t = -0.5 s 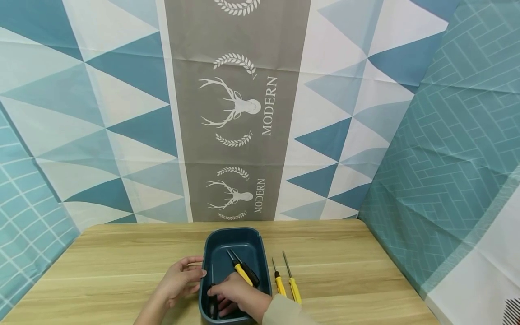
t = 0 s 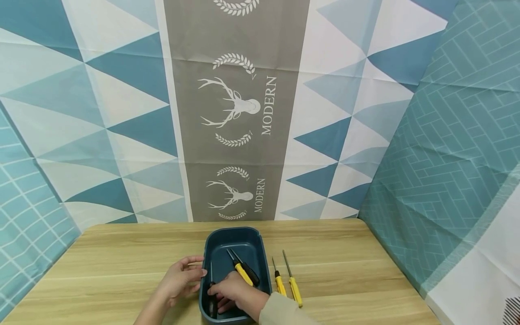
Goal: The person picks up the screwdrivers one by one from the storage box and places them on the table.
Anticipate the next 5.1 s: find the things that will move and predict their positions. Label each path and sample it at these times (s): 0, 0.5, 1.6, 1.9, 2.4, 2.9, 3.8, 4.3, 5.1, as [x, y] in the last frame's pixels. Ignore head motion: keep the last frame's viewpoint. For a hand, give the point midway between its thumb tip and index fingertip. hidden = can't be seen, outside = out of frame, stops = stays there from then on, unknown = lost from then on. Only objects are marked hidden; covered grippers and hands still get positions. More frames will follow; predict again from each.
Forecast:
large black-handled screwdriver: [213, 290] [213, 289] [216, 285] [219, 284] [225, 281] [231, 275] [238, 266] [244, 263] [252, 259]
right hand: [206, 297] [204, 299] [206, 297] [209, 293] [215, 287] [221, 284] [229, 275] [235, 271] [244, 267]

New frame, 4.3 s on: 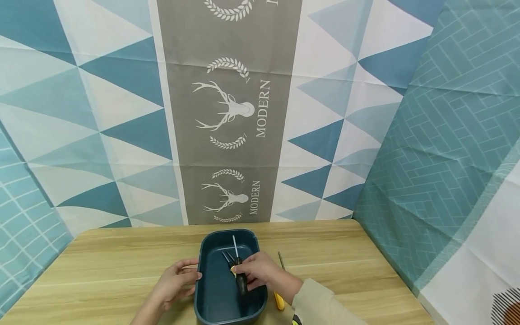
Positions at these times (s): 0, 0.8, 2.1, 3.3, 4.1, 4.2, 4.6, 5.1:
large black-handled screwdriver: [240, 265] [247, 261] [266, 258] [283, 259] [290, 260] [290, 260] [292, 262] [295, 264]
right hand: [231, 273] [239, 269] [258, 265] [276, 266] [283, 267] [284, 267] [286, 269] [288, 271]

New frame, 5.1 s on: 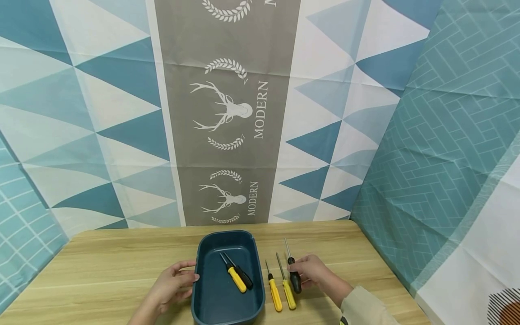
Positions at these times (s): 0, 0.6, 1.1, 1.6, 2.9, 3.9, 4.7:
large black-handled screwdriver: [292, 265] [294, 268] [296, 270] [299, 271] [298, 273] stops
right hand: [286, 272] [289, 276] [291, 277] [294, 279] [293, 282] [293, 283] [291, 287]

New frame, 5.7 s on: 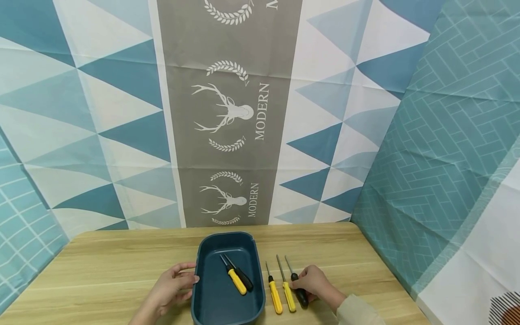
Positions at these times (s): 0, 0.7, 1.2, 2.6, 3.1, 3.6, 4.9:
left hand: [190, 275] [191, 274] [191, 274] [183, 271] [178, 267] [183, 264] [210, 265]
right hand: [292, 289] [295, 286] [299, 279] [273, 267] [261, 265] [255, 264] [252, 268]

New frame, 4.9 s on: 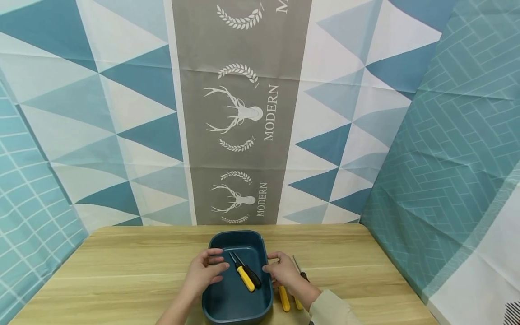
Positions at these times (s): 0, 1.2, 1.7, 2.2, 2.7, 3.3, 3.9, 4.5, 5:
left hand: [219, 261] [232, 266] [231, 267] [230, 268] [231, 270] stops

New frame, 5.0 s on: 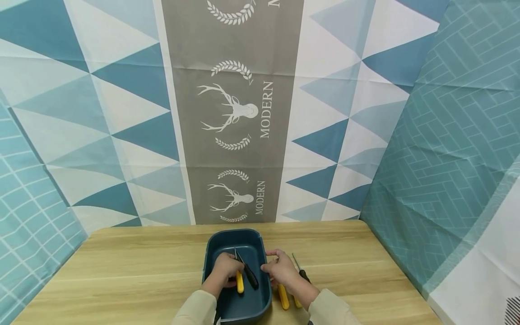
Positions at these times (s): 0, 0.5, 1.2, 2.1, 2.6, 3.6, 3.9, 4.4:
yellow screwdriver with black collar: [239, 271] [239, 269] [235, 266] [229, 261] [223, 259] [201, 265] [196, 268] [188, 270]
left hand: [232, 269] [232, 266] [229, 264] [224, 258] [219, 256] [195, 262] [191, 263] [183, 266]

